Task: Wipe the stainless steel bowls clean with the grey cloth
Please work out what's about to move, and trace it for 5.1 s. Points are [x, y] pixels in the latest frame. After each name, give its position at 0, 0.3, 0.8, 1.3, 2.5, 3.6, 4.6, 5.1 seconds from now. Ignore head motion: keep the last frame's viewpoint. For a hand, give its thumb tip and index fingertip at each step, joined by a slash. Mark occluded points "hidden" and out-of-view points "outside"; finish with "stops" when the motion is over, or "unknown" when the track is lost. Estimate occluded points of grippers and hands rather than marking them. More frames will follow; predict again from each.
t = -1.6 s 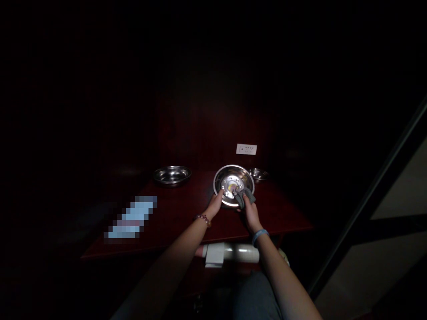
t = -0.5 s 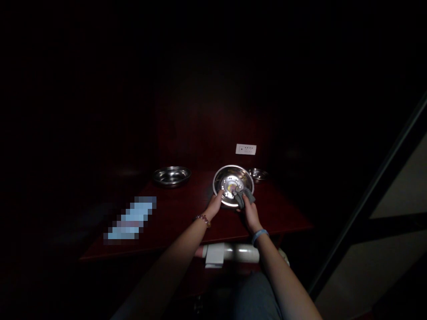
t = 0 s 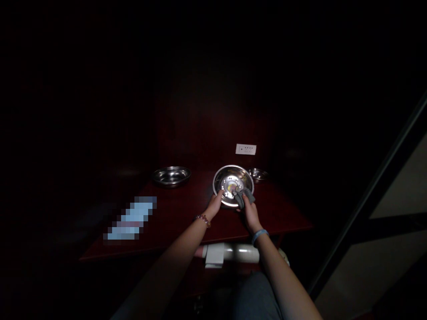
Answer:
stainless steel bowl with sticker: [234, 186] [233, 186] [234, 186] [237, 186] [238, 184] [239, 182] [244, 182] [246, 182]
left hand: [223, 190]/[228, 193] [223, 190]/[228, 193] [224, 190]/[228, 193] [227, 191]/[230, 193] [227, 194]/[230, 196] [232, 195]/[234, 192] [230, 189]/[217, 174] [235, 205]/[243, 198]
right hand: [244, 195]/[241, 193] [244, 195]/[240, 193] [244, 195]/[240, 194] [244, 196]/[243, 193] [243, 197]/[240, 195] [244, 196]/[242, 193] [248, 196]/[246, 192] [251, 196]/[249, 192]

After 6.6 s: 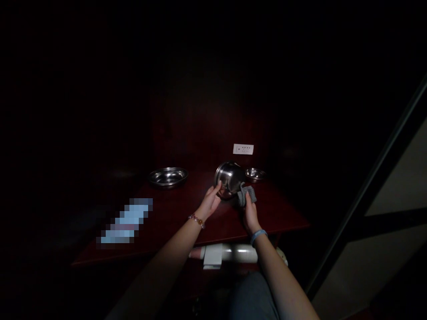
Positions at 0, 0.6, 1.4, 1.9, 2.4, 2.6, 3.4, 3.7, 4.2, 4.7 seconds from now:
stainless steel bowl with sticker: [229, 180] [226, 182] [225, 191] [226, 194] [228, 195] [230, 195] [230, 193] stops
grey cloth: [247, 194] [248, 193] [248, 195] [248, 195] [247, 195] [248, 195] [244, 195] [231, 199] [236, 193] [232, 190]
left hand: [221, 183]/[225, 181] [212, 184]/[216, 181] [209, 188]/[212, 185] [211, 190]/[214, 187] [217, 188]/[221, 187] [219, 186]/[222, 186] [221, 185]/[222, 185] stops
right hand: [247, 194]/[244, 189] [249, 194]/[245, 190] [249, 195]/[250, 190] [250, 195]/[257, 195] [248, 195]/[249, 194] [248, 195]/[251, 195] [247, 195]/[250, 188] [226, 204]/[229, 186] [228, 205]/[228, 188] [224, 200]/[221, 184]

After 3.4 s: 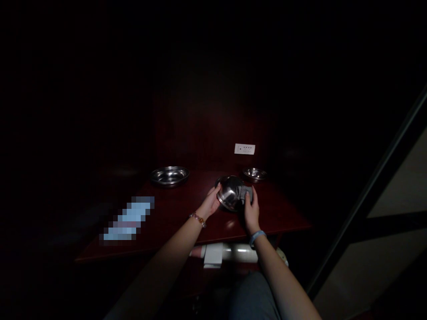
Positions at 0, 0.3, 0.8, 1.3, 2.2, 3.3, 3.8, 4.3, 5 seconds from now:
stainless steel bowl with sticker: [231, 193] [232, 193] [235, 191] [233, 191] [232, 190] [231, 193] [226, 185] [224, 182] [221, 178]
grey cloth: [245, 195] [232, 198] [237, 193] [233, 190] [237, 178] [246, 199] [233, 193] [214, 180] [246, 180]
left hand: [222, 185]/[223, 185] [223, 185]/[224, 185] [226, 185]/[228, 184] [224, 185]/[226, 183] [224, 185]/[228, 183] [221, 185]/[223, 185] [212, 183]/[218, 182] unknown
right hand: [248, 195]/[251, 188] [227, 203]/[230, 186] [229, 204]/[229, 188] [226, 200]/[222, 184] [232, 176]/[235, 171] [243, 199]/[251, 193] [229, 200]/[233, 187] [215, 180]/[215, 172] [251, 182]/[239, 179]

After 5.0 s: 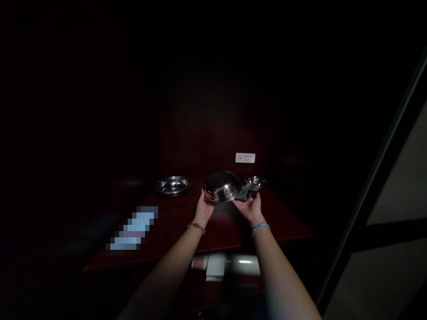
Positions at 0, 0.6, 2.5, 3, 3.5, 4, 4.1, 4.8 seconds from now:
stainless steel bowl with sticker: [222, 188] [221, 194] [228, 194] [234, 195] stops
grey cloth: [247, 189] [234, 197] [244, 199] [251, 198] [250, 198] stops
right hand: [251, 191]/[240, 189] [238, 196]/[233, 194] [245, 192]/[241, 190] [251, 195]/[247, 193] [250, 196]/[247, 193] [248, 195]/[244, 194] stops

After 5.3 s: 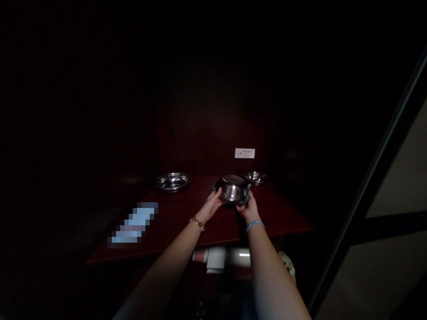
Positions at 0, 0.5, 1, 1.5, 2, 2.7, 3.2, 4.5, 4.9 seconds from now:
left hand: [222, 190]/[224, 189] [223, 190]/[224, 189] [223, 190]/[224, 189] [222, 190]/[223, 189] [210, 187]/[214, 185] [212, 189]/[217, 189] [211, 188]/[216, 188] [211, 190]/[215, 193] [215, 189]/[218, 191]
right hand: [247, 191]/[243, 190] [247, 191]/[243, 190] [247, 191]/[243, 190] [247, 190]/[243, 191] [241, 188]/[236, 187] [240, 186]/[236, 184] [246, 186]/[241, 185] [245, 186]/[241, 183] [247, 190]/[243, 188]

